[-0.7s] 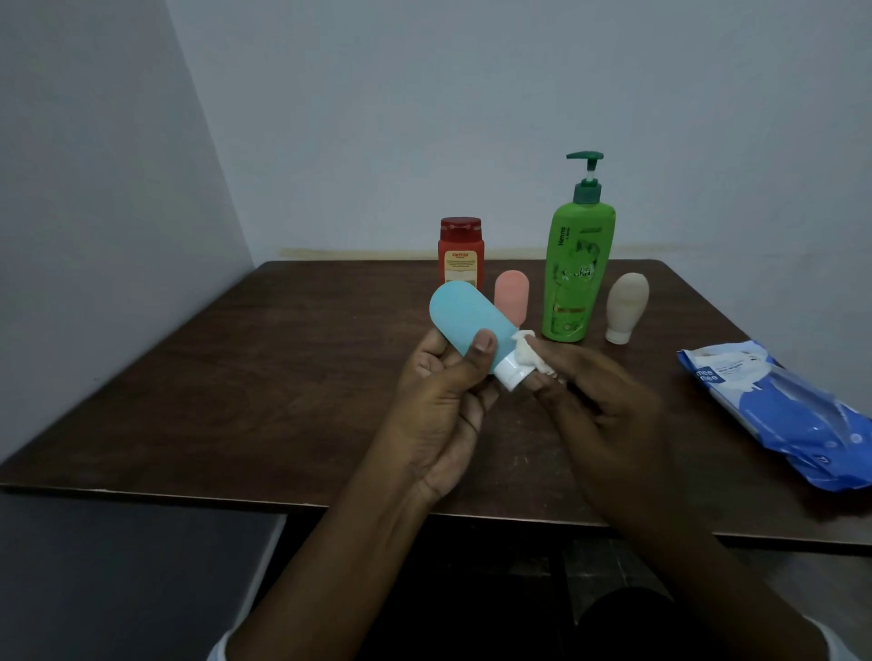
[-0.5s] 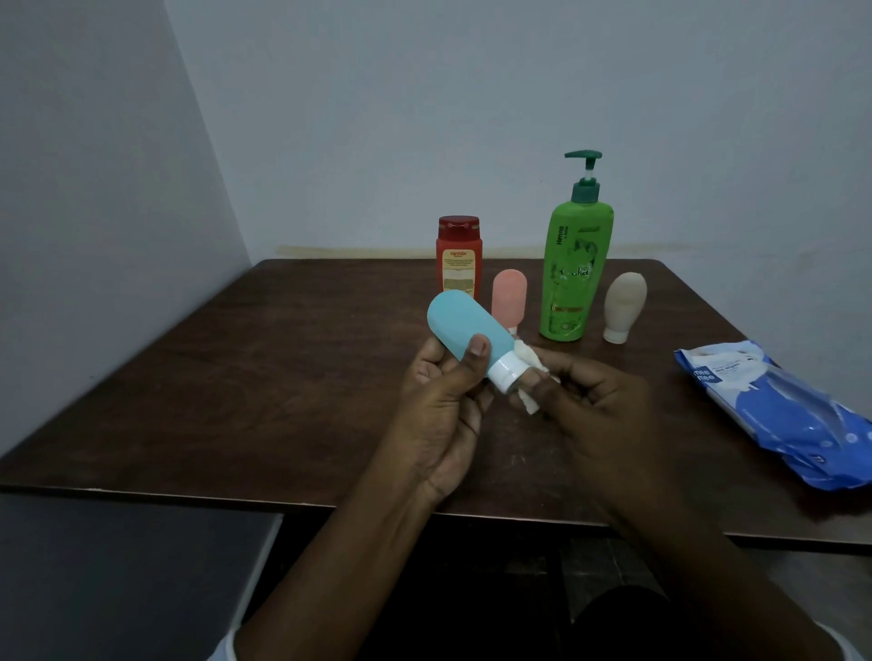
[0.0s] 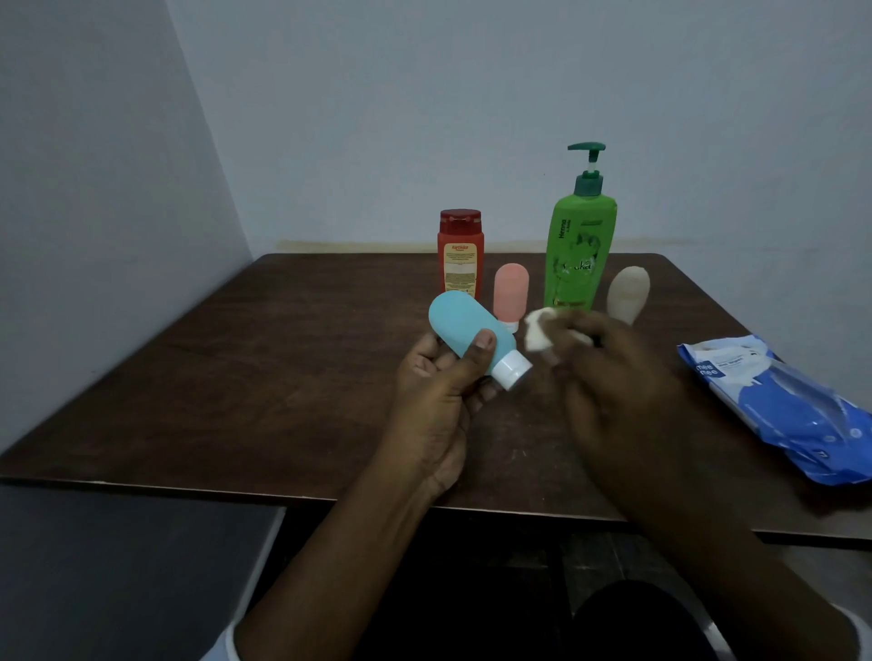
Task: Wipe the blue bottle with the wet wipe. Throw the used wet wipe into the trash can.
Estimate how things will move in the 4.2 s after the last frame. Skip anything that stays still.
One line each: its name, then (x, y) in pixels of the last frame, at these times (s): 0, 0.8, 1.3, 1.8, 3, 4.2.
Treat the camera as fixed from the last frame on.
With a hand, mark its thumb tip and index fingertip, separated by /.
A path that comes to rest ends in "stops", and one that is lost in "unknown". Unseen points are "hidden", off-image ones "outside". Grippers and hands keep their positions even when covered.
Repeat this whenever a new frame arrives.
light blue squeeze bottle: (476, 335) (473, 331) (473, 325) (467, 337) (417, 299) (416, 291)
white wet wipe: (541, 331) (523, 374) (516, 387) (494, 327) (499, 360) (504, 373)
left hand: (489, 341)/(476, 320) (494, 347)/(487, 328) (479, 329)/(482, 303) (468, 325)/(481, 319) (430, 309)/(409, 289) (422, 310)/(402, 272)
right hand: (562, 355)/(543, 322) (529, 391)/(509, 359) (519, 377)/(498, 370) (528, 355)/(514, 319) (510, 357)/(500, 333) (514, 370)/(500, 352)

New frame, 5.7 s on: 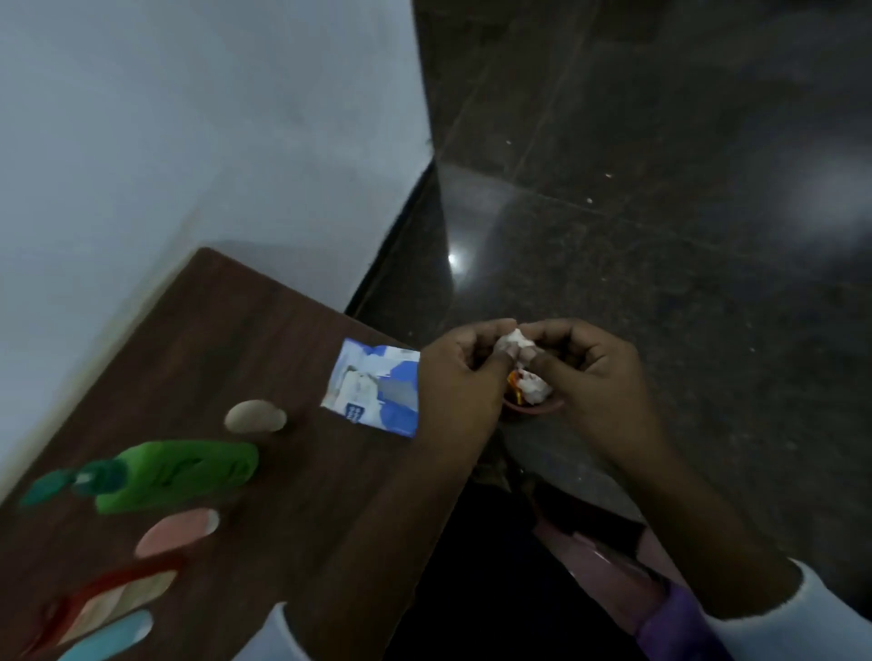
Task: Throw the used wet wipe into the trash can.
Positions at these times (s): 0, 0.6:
white wet wipe: (516, 346) (555, 368)
left hand: (515, 348)/(523, 331) (560, 375)/(555, 370)
right hand: (531, 350)/(527, 336) (561, 371)/(560, 363)

